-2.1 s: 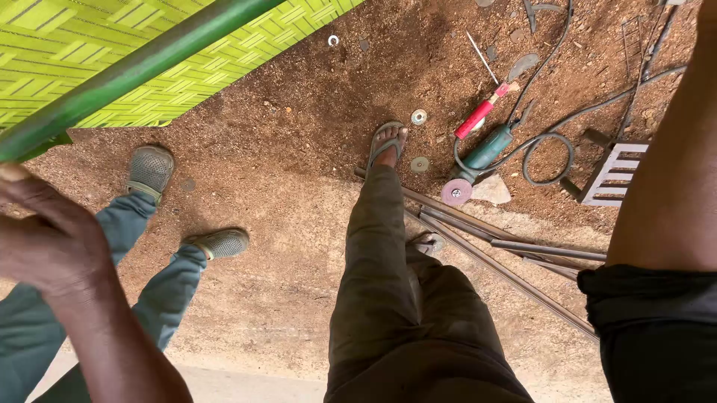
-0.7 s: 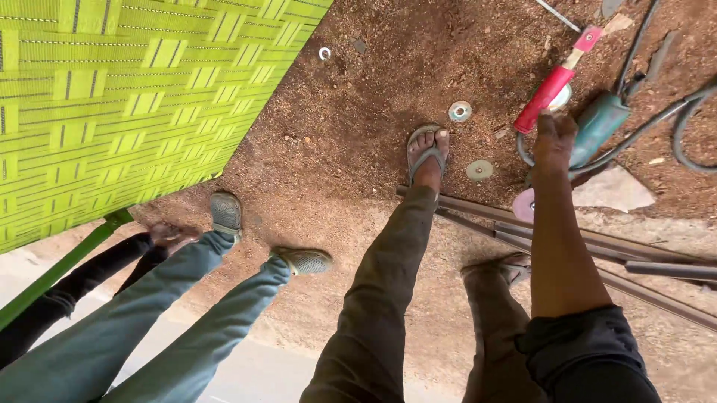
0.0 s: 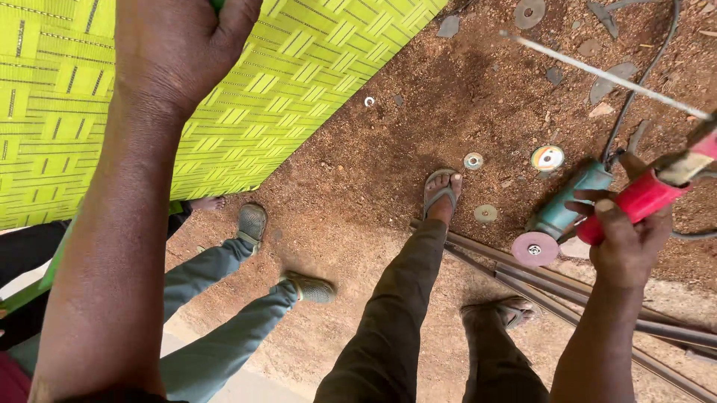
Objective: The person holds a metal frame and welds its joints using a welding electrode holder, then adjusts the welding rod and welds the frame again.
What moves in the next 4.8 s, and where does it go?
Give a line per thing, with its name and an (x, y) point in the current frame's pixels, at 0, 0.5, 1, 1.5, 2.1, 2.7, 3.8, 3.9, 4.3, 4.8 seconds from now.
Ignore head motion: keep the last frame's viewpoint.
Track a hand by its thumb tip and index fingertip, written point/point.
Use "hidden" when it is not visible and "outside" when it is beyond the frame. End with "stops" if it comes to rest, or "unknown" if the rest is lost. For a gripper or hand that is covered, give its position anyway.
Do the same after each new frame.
red welding electrode holder with rod: (655, 188) (481, 29) outside (399, 15) (389, 32) (366, 261) (332, 256) (305, 248) (319, 252) (334, 238)
green metal cot frame with woven webbing: (196, 118) (201, 120) (92, 18) (101, 50) (30, 43) (70, 120) (13, 61) (15, 63) (17, 60) (17, 53)
left hand: outside/(218, 9) (248, 6)/(227, 4) outside/(244, 2) outside/(250, 3) (282, 23)/(245, 20) outside/(278, 12) (306, 29)/(273, 29) stops
right hand: (604, 201)/(632, 167) (466, 21)/outside (448, 28)/(493, 4) (413, 69)/(446, 38) (421, 68)/(441, 37) (363, 202)/(413, 208) (331, 204)/(367, 181) (314, 195)/(356, 191) (327, 189)/(375, 196) (321, 190)/(363, 188)

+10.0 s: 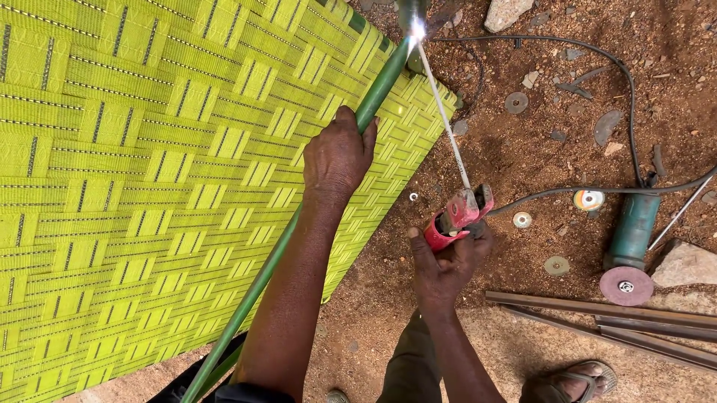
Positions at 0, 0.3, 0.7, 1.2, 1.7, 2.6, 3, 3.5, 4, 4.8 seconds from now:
right hand: (415, 230)/(444, 219) (419, 232)/(454, 220) (417, 229)/(443, 220) (416, 228)/(449, 215) (420, 233)/(443, 227) (419, 227)/(444, 218) (419, 227)/(443, 221) (419, 224)/(447, 215) (419, 224)/(460, 213) (415, 223)/(440, 212)

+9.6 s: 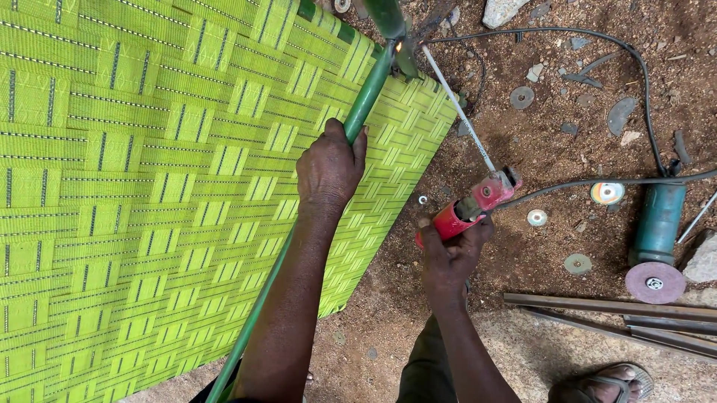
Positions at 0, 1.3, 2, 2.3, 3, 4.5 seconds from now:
red welding electrode holder with rod: (470, 207) (480, 183) (495, 184) (483, 179) (474, 192) (500, 195)
green metal cot frame with woven webbing: (206, 189) (211, 191) (229, 210) (247, 208) (216, 180) (239, 211)
left hand: (364, 130)/(340, 142) (360, 121)/(337, 133) (364, 130)/(340, 139) (364, 118)/(338, 117) (367, 124)/(341, 136) (363, 125)/(338, 129)
right hand: (423, 222)/(452, 207) (453, 206)/(454, 186) (447, 210)/(475, 192) (440, 206)/(472, 179) (437, 215)/(464, 193) (451, 215)/(488, 189)

